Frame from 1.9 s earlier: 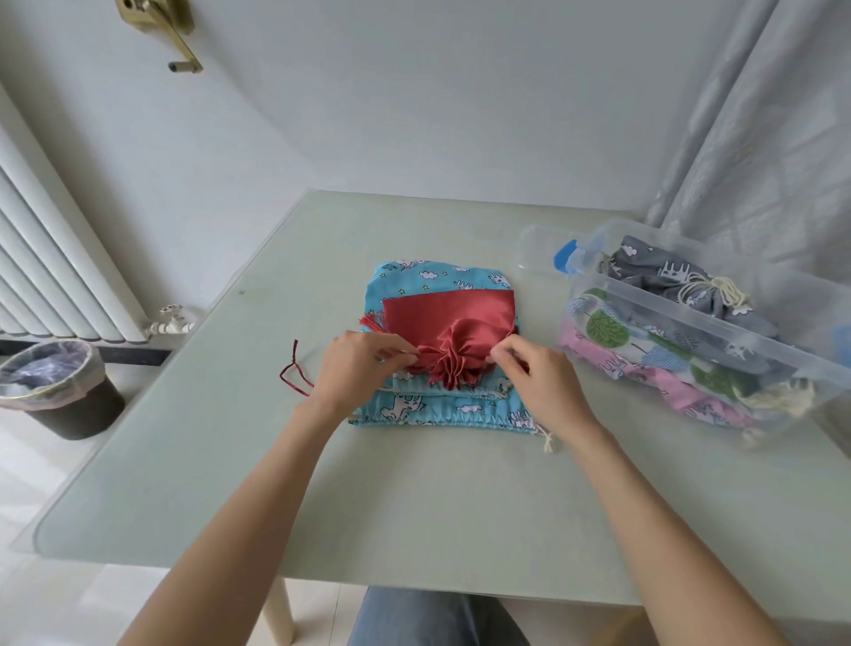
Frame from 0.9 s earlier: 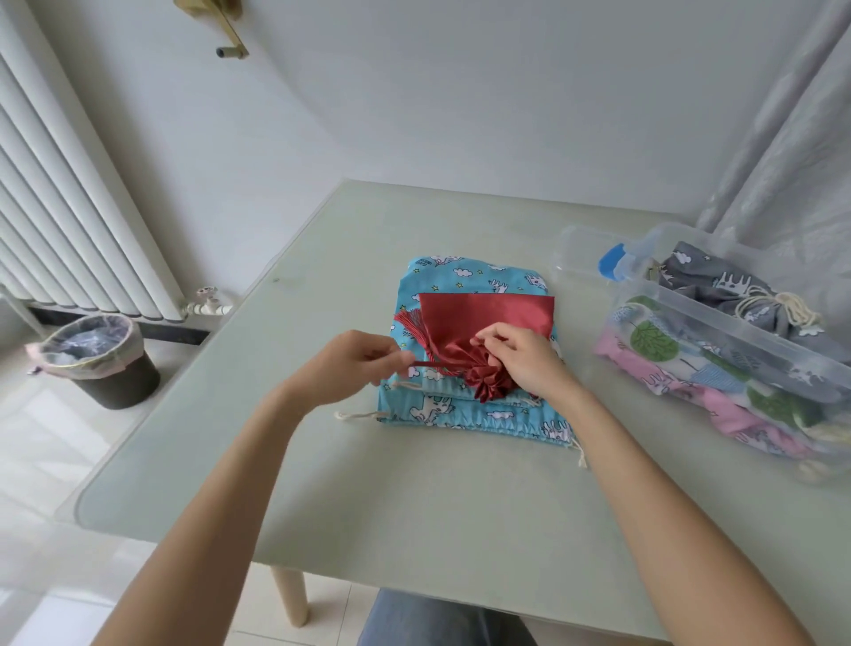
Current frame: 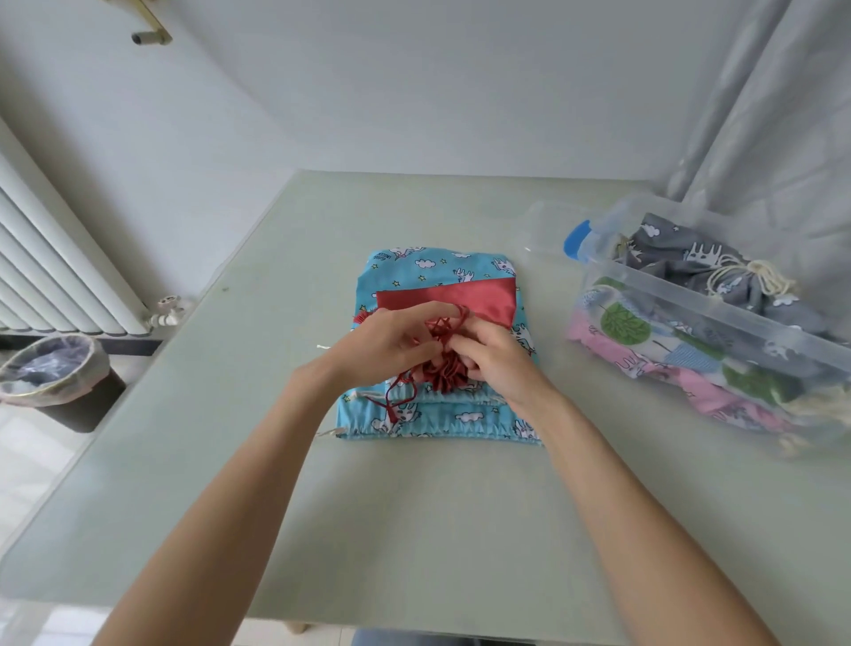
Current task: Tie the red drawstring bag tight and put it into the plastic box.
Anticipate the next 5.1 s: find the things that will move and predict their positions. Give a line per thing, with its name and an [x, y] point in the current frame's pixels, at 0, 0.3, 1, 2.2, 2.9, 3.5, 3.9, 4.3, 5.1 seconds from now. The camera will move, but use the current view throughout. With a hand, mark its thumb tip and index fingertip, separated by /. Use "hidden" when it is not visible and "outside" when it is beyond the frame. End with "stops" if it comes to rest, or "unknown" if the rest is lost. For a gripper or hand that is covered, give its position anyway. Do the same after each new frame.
red satin drawstring bag: [449, 304] [448, 303] [452, 309] [454, 308] [447, 313] [445, 306] [445, 324] [446, 321] [421, 332]
left hand: [441, 342]/[462, 315] [446, 343]/[469, 323] [434, 312]/[440, 305] [460, 339]/[447, 335] [438, 335]/[439, 332] [442, 329]/[450, 337] [436, 323]/[437, 315] [411, 315]/[416, 311] [384, 355]/[385, 356]
right hand: [446, 335]/[432, 333] [442, 323]/[430, 330] [457, 315]/[449, 343] [463, 315]/[458, 331] [452, 336]/[448, 326] [456, 319]/[460, 316] [454, 331]/[466, 327] [495, 325]/[500, 322] [518, 378]/[527, 376]

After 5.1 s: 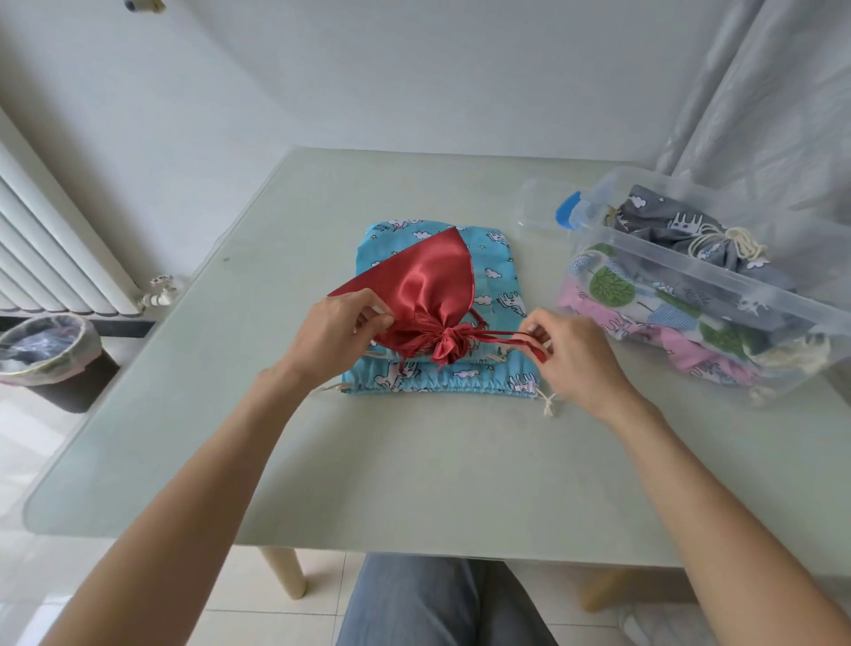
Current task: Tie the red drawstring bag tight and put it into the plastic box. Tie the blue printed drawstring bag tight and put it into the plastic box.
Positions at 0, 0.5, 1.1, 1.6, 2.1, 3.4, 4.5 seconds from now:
red satin drawstring bag: [422, 293] [425, 293] [466, 199] [742, 52] [699, 234] stops
small blue printed drawstring bag: [423, 358] [423, 358] [423, 358] [423, 358] [423, 358] [423, 358] [430, 291]
left hand: [387, 316]/[387, 317] [377, 256]/[382, 245] [405, 192]/[421, 182] [653, 112]/[673, 64] [710, 194]/[720, 154] [544, 239]/[535, 239] [328, 274]/[333, 283]
right hand: [513, 337]/[521, 335] [487, 315]/[485, 263] [531, 228]/[538, 188] [828, 40]/outside [804, 219]/[777, 181] [550, 298]/[539, 288] [525, 302]/[533, 322]

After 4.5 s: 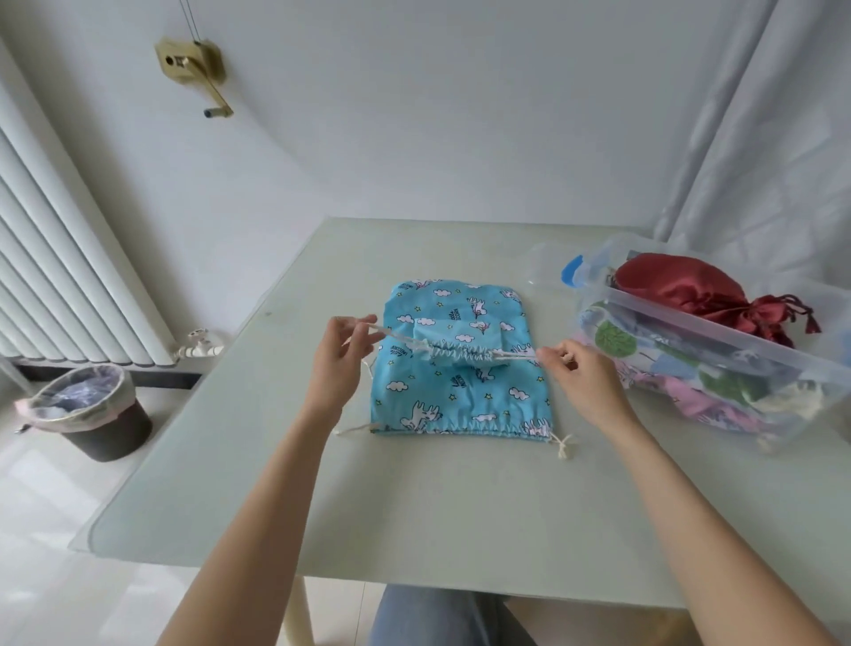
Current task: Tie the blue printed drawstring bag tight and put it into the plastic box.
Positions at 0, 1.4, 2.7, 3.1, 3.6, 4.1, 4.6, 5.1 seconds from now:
small blue printed drawstring bag: [452, 338] [454, 366] [465, 370] [471, 374] [470, 371] [463, 344] [462, 369] [459, 370]
left hand: [362, 324]/[366, 332] [417, 356]/[427, 347] [455, 332]/[473, 326] [472, 344]/[477, 338] [463, 330]/[467, 325] [408, 296]/[412, 299] [424, 305]/[429, 309] [438, 312]/[438, 306]
right hand: [536, 350]/[545, 368] [492, 339]/[503, 334] [485, 342]/[484, 339] [478, 337]/[470, 329] [482, 330]/[476, 318] [522, 299]/[510, 301] [511, 329]/[505, 341] [488, 352]/[491, 350]

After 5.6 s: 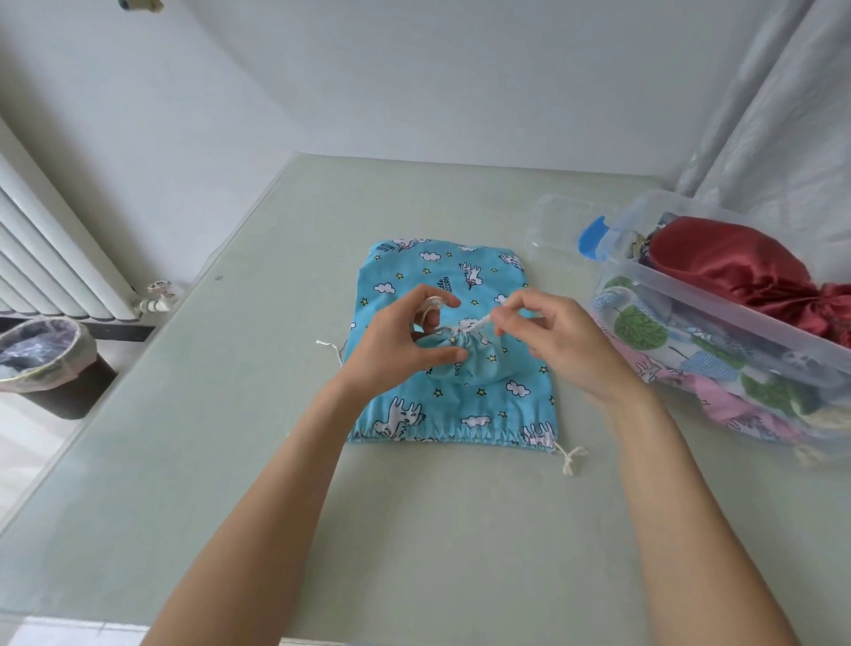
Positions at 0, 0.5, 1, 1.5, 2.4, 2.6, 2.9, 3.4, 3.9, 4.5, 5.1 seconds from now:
small blue printed drawstring bag: [463, 356] [453, 357] [458, 372] [467, 367] [457, 376] [464, 377] [457, 379] [464, 377] [464, 376] [463, 377] [454, 377]
left hand: [467, 349]/[456, 305] [415, 311]/[414, 307] [421, 385]/[427, 383] [440, 365]/[453, 352] [433, 349]/[435, 338] [421, 380]/[419, 392] [450, 350]/[467, 324] [453, 318]/[442, 304] [466, 328]/[460, 320] [470, 348]/[464, 336] [458, 337]/[448, 333]
right hand: [492, 306]/[496, 336] [478, 318]/[452, 312] [465, 330]/[471, 324] [462, 325]/[459, 320] [463, 328]/[461, 331] [467, 329]/[469, 333] [456, 341]/[457, 341] [465, 326]/[469, 336] [469, 322]/[459, 333] [472, 324]/[467, 339] [470, 333]/[466, 328]

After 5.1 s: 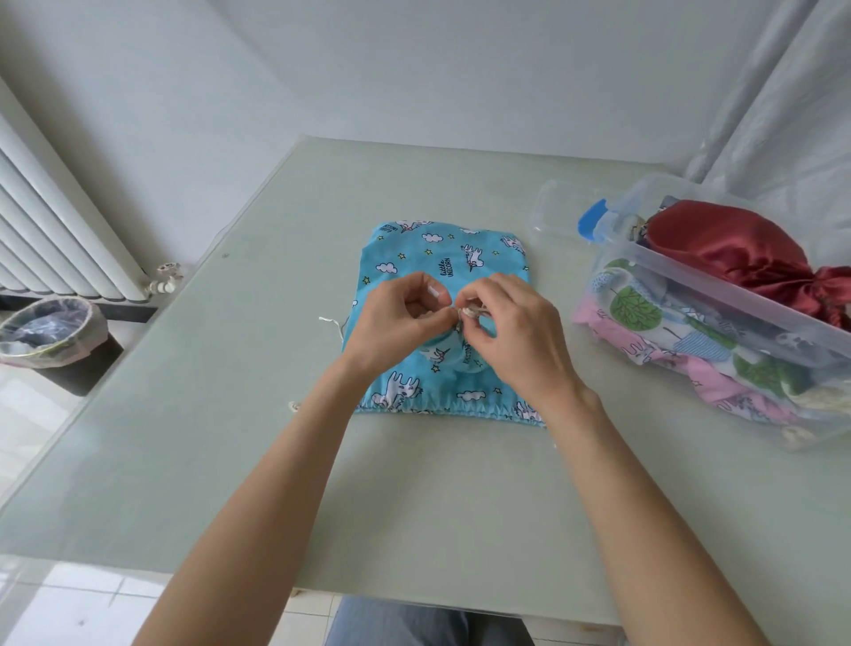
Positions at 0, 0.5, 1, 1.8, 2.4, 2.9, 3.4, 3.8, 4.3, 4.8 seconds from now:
small blue printed drawstring bag: [451, 352] [448, 351] [444, 347] [440, 363] [423, 359] [467, 295] [739, 161] [737, 232] [729, 236] [729, 236]
left hand: [456, 313]/[446, 308] [444, 308]/[433, 302] [445, 304]/[455, 300] [403, 321]/[410, 325] [406, 295]/[416, 281] [443, 281]/[421, 296] [695, 134]/[682, 87] [715, 221]/[735, 201] [755, 192]/[752, 191] [478, 369]/[479, 350]
right hand: [468, 309]/[463, 305] [451, 306]/[451, 301] [459, 299]/[467, 301] [473, 365]/[490, 367] [451, 397]/[446, 350] [524, 335]/[518, 308] [840, 197]/[849, 177] [816, 241]/[785, 244] [831, 232]/[800, 223] [523, 425]/[544, 394]

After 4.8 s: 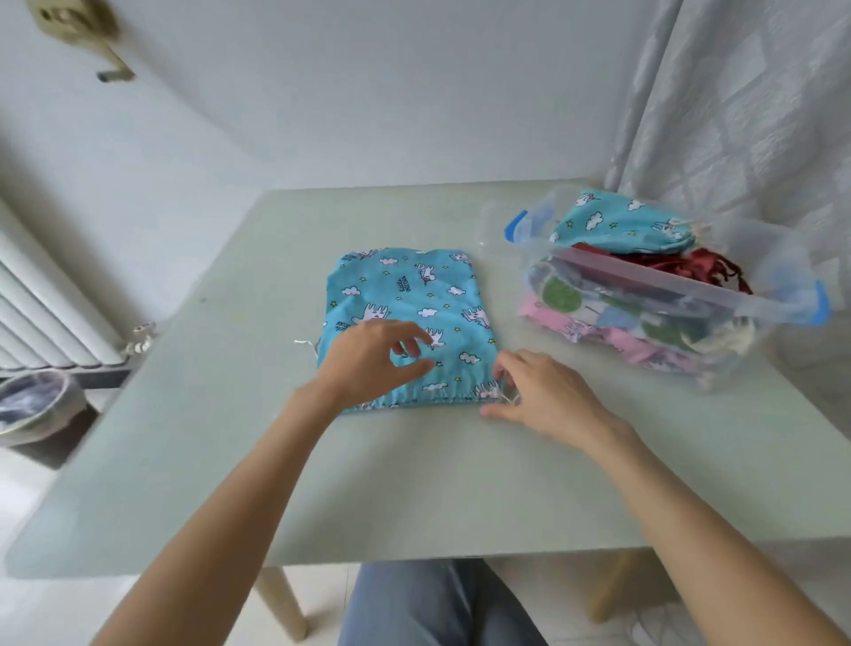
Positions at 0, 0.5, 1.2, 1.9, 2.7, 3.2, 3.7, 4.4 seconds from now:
large blue printed drawstring bag: [408, 313] [399, 332] [401, 327] [402, 323] [396, 312] [397, 311] [380, 319] [406, 306]
left hand: [432, 360]/[432, 344] [313, 413]/[318, 405] [261, 331]/[293, 351] [358, 396]/[336, 378] [300, 373]/[283, 391] [274, 365]/[282, 372] [353, 244]/[360, 238] [394, 263]/[405, 275]
right hand: [479, 404]/[495, 376] [500, 373]/[489, 358] [503, 333]/[511, 328] [462, 387]/[471, 376] [495, 359]/[513, 378] [491, 316]/[472, 299] [332, 293]/[327, 268] [424, 260]/[415, 238]

